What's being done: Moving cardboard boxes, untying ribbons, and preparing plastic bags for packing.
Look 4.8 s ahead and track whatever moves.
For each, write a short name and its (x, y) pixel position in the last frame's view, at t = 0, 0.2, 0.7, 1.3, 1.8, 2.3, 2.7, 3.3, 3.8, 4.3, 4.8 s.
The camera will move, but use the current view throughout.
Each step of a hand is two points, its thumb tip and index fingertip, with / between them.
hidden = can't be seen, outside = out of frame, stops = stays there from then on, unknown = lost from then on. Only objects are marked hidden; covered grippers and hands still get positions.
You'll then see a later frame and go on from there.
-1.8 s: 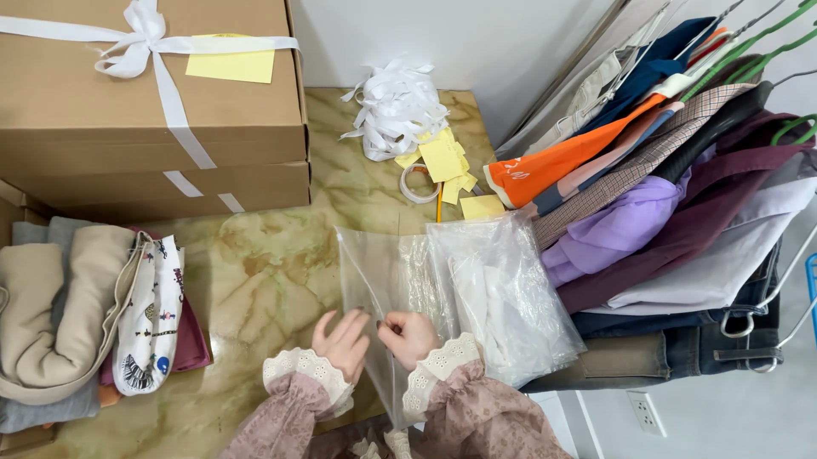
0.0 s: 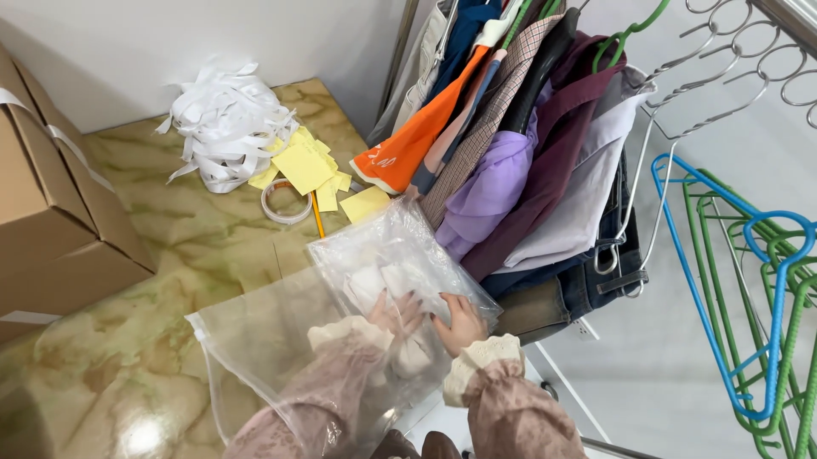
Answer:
clear plastic zip bag: (325, 344) (329, 348) (329, 347) (363, 316) (358, 323) (331, 347) (344, 342) (326, 354) (332, 349) (299, 371) (268, 382)
folded white garment: (393, 312) (396, 316) (364, 329) outside (70, 428) (69, 426) (90, 446) stops
left hand: (382, 291)/(412, 291) (390, 301)/(395, 315) (390, 342)/(386, 341) (193, 458)/(195, 453) (65, 428)/outside (136, 425)/(101, 394) (187, 434)/(148, 398) (229, 433)/(213, 424) (230, 400)/(234, 411) (235, 395)/(240, 398) (203, 415)/(233, 399)
right hand: (431, 318)/(438, 297) (435, 325)/(440, 303) (431, 323)/(431, 302) (435, 322)/(437, 304) (406, 312)/(412, 288) (364, 323)/(378, 284) (425, 299)/(443, 276) (424, 300)/(446, 296) (433, 282)/(441, 294) (300, 361)/(305, 371) (260, 438)/(259, 401)

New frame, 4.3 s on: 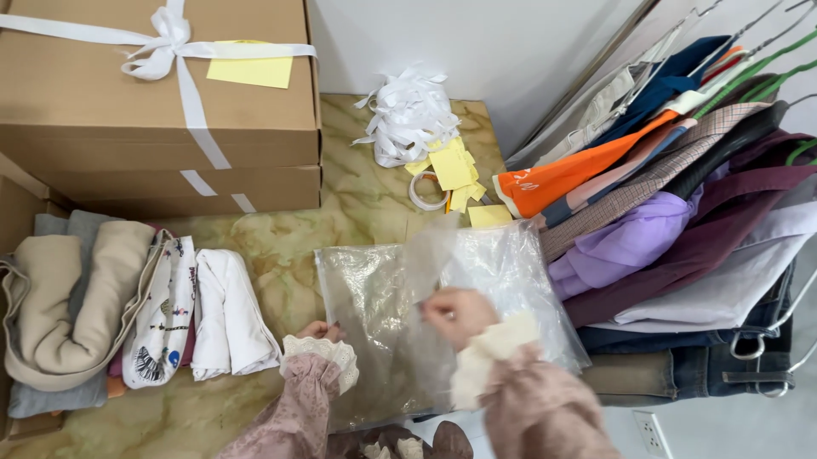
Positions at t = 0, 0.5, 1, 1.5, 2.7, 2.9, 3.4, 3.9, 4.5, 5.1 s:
clear plastic zip bag: (402, 325) (371, 324) (379, 323) (465, 285) (504, 293) (507, 295) (506, 300) (508, 298) stops
left hand: (336, 325)/(338, 329) (314, 327)/(334, 327) (343, 341)/(346, 338) (415, 317)/(417, 303) (466, 326)/(458, 303) (479, 353)/(475, 326) (473, 361)/(471, 331) (470, 317)/(473, 290) (465, 289)/(461, 257) (383, 320)/(366, 290)
right hand: (425, 310)/(423, 321) (359, 361)/(363, 334) (417, 322)/(436, 305) (511, 284)/(524, 268) (465, 270)/(494, 239) (457, 264)/(484, 235) (458, 266)/(480, 239) (489, 329)/(510, 300) (492, 323)/(511, 294) (476, 327)/(494, 299)

